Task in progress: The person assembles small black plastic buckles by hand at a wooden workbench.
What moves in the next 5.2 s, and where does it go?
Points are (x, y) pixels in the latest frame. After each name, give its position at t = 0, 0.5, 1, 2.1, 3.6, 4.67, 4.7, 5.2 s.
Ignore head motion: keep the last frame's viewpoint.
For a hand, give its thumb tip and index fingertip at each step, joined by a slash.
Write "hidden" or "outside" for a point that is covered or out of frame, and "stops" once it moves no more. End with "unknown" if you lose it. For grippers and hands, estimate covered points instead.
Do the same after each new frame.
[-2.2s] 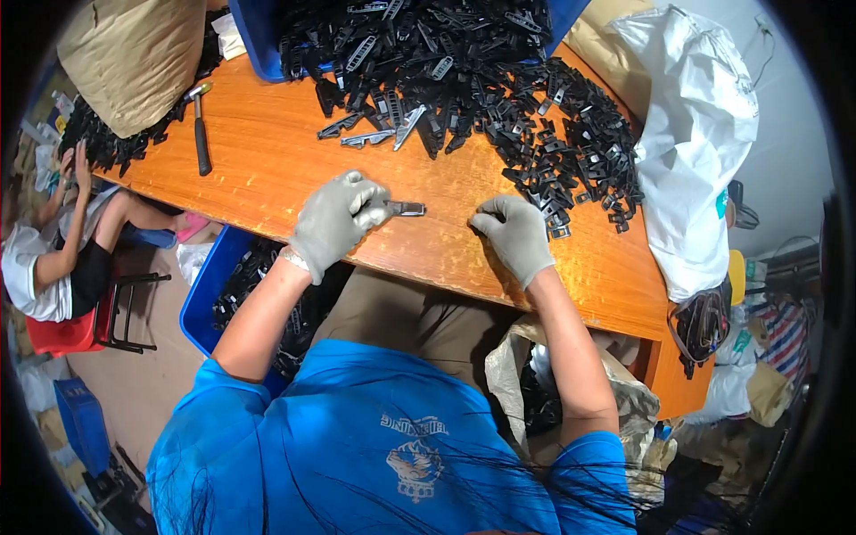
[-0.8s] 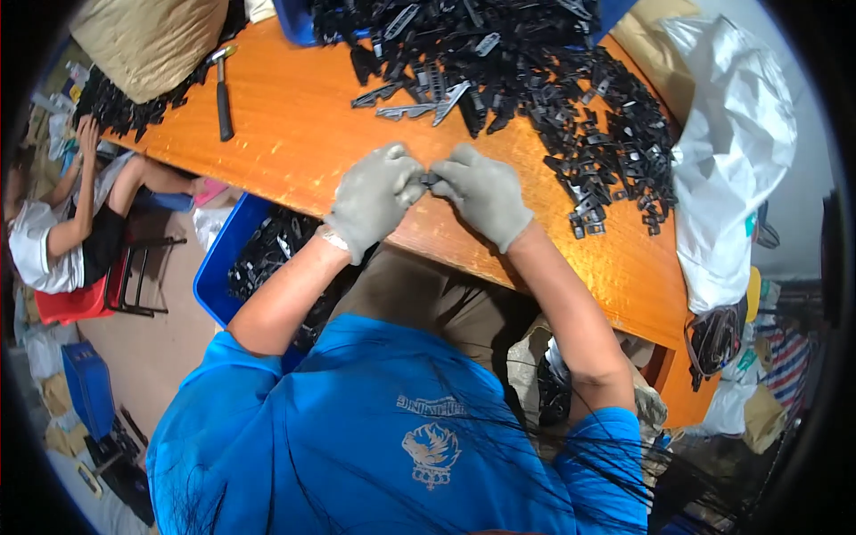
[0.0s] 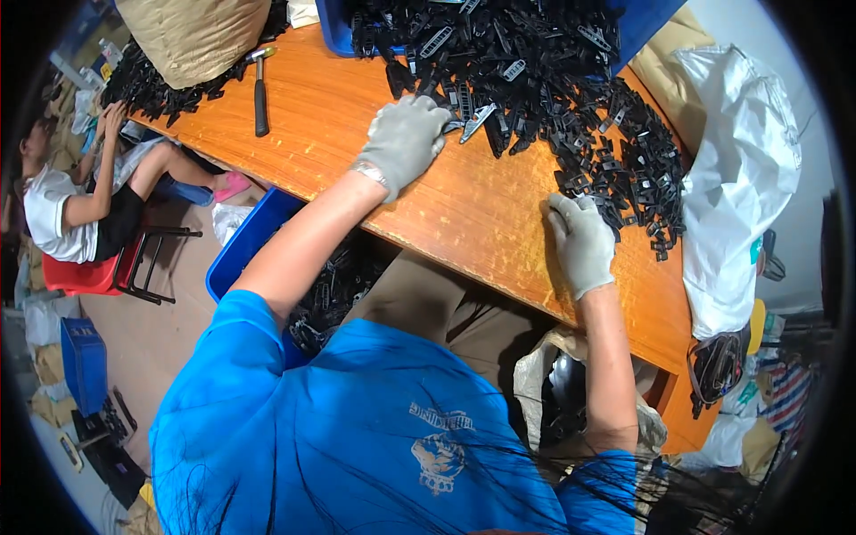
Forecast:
long black plastic buckle body: (447, 127) (453, 161) (462, 206) hidden hidden hidden hidden hidden
long black plastic buckle body: (477, 122) (477, 122) (477, 122) (477, 122) (483, 202) hidden hidden hidden
long black plastic buckle body: (412, 109) (412, 109) (412, 109) (412, 109) (412, 109) (412, 109) (412, 109) (429, 123)
small black buckle clip: hidden hidden hidden hidden hidden (587, 198) (587, 197) (522, 221)
left hand: (443, 134)/(442, 122) (462, 175)/(461, 135) (442, 209)/(444, 192) (420, 157)/(424, 133) (462, 206)/(461, 194) (362, 169)/(366, 151) (377, 151)/(379, 132) (428, 132)/(424, 115)
right hand: (552, 215)/(552, 203) (544, 245)/(542, 238) (528, 232)/(530, 216) (577, 205)/(582, 191) (520, 225)/(524, 211) (575, 220)/(575, 205) (579, 222)/(578, 208) (512, 229)/(518, 214)

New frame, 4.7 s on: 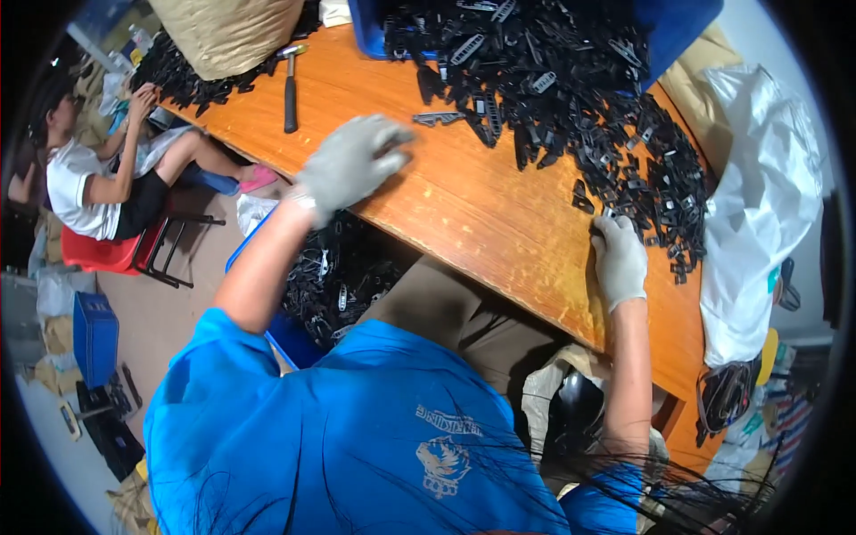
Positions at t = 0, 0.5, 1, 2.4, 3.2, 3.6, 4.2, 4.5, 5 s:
long black plastic buckle body: (437, 118) (453, 130) (472, 192) hidden hidden hidden hidden hidden hidden
small black buckle clip: (607, 213) (541, 234) (516, 214) hidden hidden hidden hidden hidden hidden
long black plastic buckle body: hidden hidden hidden (481, 153) (480, 198) (416, 209) hidden hidden hidden
small black buckle clip: hidden hidden hidden (552, 224) (504, 200) (431, 216) hidden hidden hidden
long black plastic buckle body: hidden hidden hidden hidden hidden hidden hidden (490, 132) (484, 189)
small black buckle clip: hidden hidden hidden hidden hidden hidden (564, 190) (557, 203) (514, 199)
left hand: (400, 156)/(403, 137) (452, 139)/(448, 122) (461, 197)/(460, 182) (472, 151)/(473, 142) (467, 201)/(465, 192) (395, 206)/(405, 201) (483, 121)/(490, 116) (481, 134)/(486, 123) (472, 198)/(471, 183)
right hand: (598, 238)/(598, 223) (531, 241)/(537, 226) (515, 229)/(520, 217) (553, 230)/(551, 223) (505, 212)/(505, 195) (459, 221)/(461, 212) (566, 196)/(563, 183) (547, 213)/(553, 202) (509, 210)/(514, 202)

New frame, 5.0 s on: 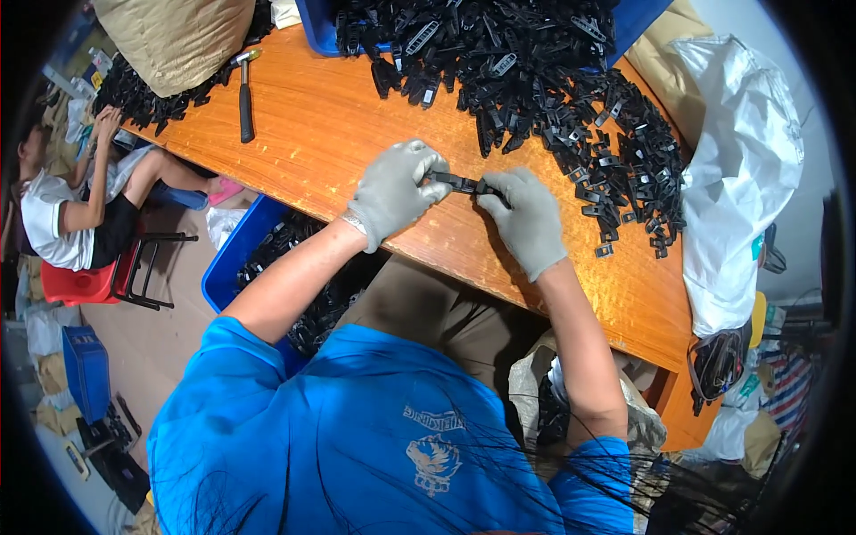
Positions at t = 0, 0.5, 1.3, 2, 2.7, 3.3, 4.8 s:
long black plastic buckle body: hidden hidden (488, 142) (476, 186) (463, 181) hidden hidden
small black buckle clip: hidden hidden (578, 180) (503, 201) (475, 183) hidden hidden
small black buckle clip: hidden hidden hidden hidden hidden (589, 211) (517, 194)
left hand: (442, 191)/(439, 175) (449, 193)/(445, 182) (479, 151)/(486, 133) (457, 194)/(462, 179) (459, 192)/(459, 183) (444, 149)/(461, 133) (461, 194)/(460, 175)
right hand: (481, 200)/(485, 191) (481, 198)/(484, 192) (576, 199)/(585, 193) (502, 213)/(503, 201) (473, 194)/(475, 186) (584, 219)/(590, 210) (513, 204)/(519, 193)

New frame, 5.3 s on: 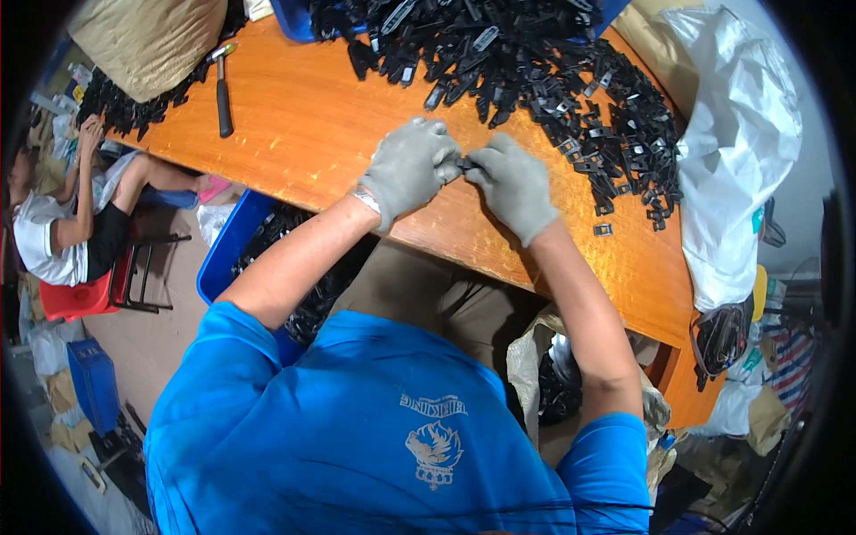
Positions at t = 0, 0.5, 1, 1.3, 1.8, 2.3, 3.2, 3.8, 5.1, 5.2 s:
long black plastic buckle body: hidden hidden hidden (472, 134) (464, 177) (464, 180) hidden hidden hidden hidden
small black buckle clip: hidden hidden (572, 207) (514, 201) (520, 210) (521, 198) hidden hidden hidden hidden
long black plastic buckle body: hidden hidden hidden (451, 97) (451, 97) (451, 97) (451, 97) (451, 106) (448, 162) (446, 163)
small black buckle clip: hidden hidden hidden hidden hidden hidden hidden (509, 179) (530, 184) (527, 183)
left hand: (451, 171)/(448, 162) (325, 165)/(331, 150) (459, 104)/(452, 93) (463, 153)/(454, 144) (459, 166)/(469, 158) (444, 186)/(443, 175) (335, 187)/(337, 178) (442, 112)/(441, 102) (434, 163)/(433, 154) (433, 163)/(432, 154)
right hand: (469, 174)/(471, 163) (602, 234)/(599, 217) (570, 211)/(571, 200) (512, 207)/(511, 198) (528, 222)/(529, 209) (518, 208)/(523, 194) (588, 204)/(592, 193) (552, 172)/(551, 165) (540, 196)/(540, 180) (538, 197)/(536, 178)

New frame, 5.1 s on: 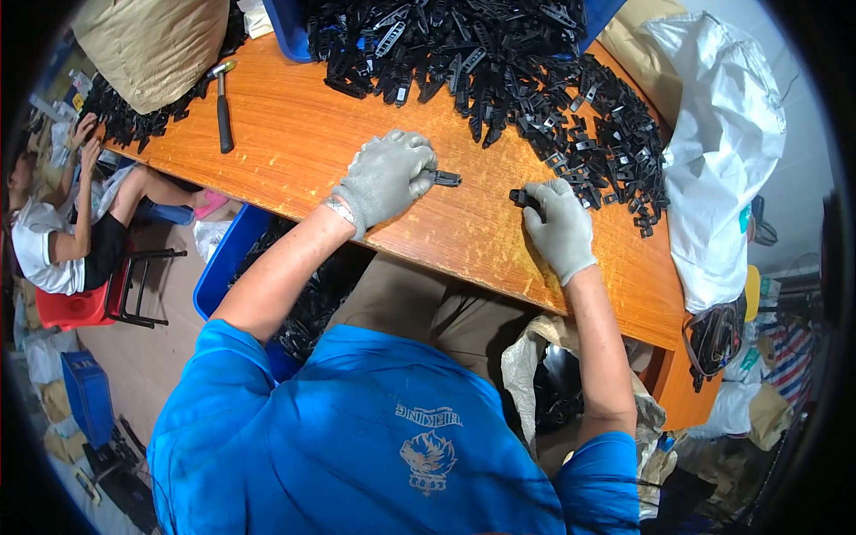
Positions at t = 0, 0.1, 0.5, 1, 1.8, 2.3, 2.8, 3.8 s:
long black plastic buckle body: (440, 178) (438, 179) (439, 177) (432, 175) (399, 188) (395, 206) stops
small black buckle clip: (519, 197) (516, 197) (515, 194) (518, 191) (522, 189) (518, 182) (510, 212) (439, 169)
small black buckle clip: hidden hidden hidden hidden (414, 193) (404, 212) stops
long black plastic buckle body: hidden hidden hidden hidden hidden (490, 130) (455, 161) (427, 167)
left hand: (427, 179)/(426, 170) (425, 179)/(424, 171) (426, 181)/(424, 171) (422, 181)/(422, 167) (386, 190)/(388, 184) (473, 129)/(478, 125) (457, 153)/(462, 136) (420, 166)/(418, 156)
right hand: (529, 209)/(528, 193) (527, 209)/(525, 191) (519, 208)/(515, 187) (516, 197)/(520, 179) (427, 204)/(429, 193) (513, 190)/(516, 174) (508, 218)/(513, 205) (441, 179)/(449, 175)

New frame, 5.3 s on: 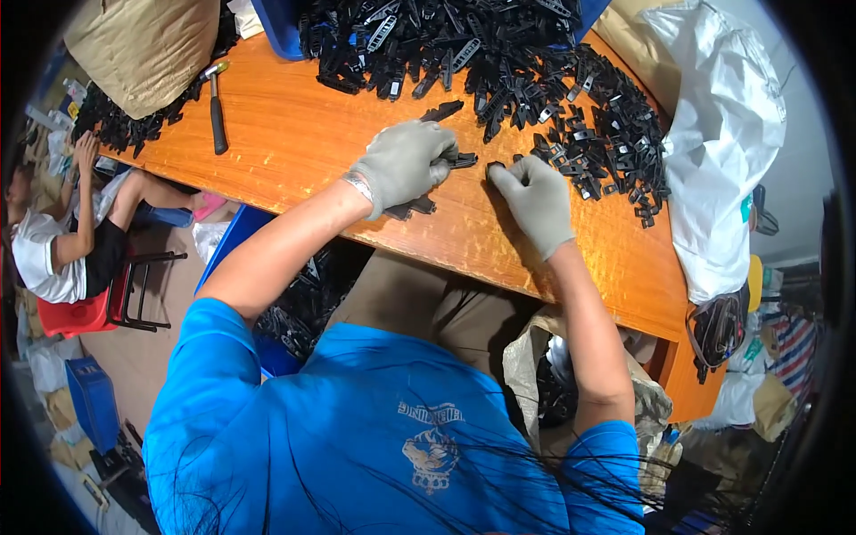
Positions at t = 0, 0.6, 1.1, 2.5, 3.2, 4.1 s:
long black plastic buckle body: (457, 159) (456, 162) (456, 162) (446, 158) (444, 188) (444, 188)
small black buckle clip: (495, 169) (503, 186) (518, 186) (455, 160) (459, 190) (459, 190)
long black plastic buckle body: (443, 111) (443, 111) (443, 111) (443, 111) (447, 116) (464, 144)
left hand: (444, 167)/(444, 155) (435, 167)/(439, 153) (434, 169)/(438, 155) (436, 165)/(437, 157) (431, 123)/(429, 110) (449, 143)/(445, 138)
right hand: (500, 176)/(513, 183) (506, 193)/(503, 185) (507, 199)/(529, 185) (452, 170)/(458, 164) (510, 198)/(513, 176) (521, 206)/(515, 193)

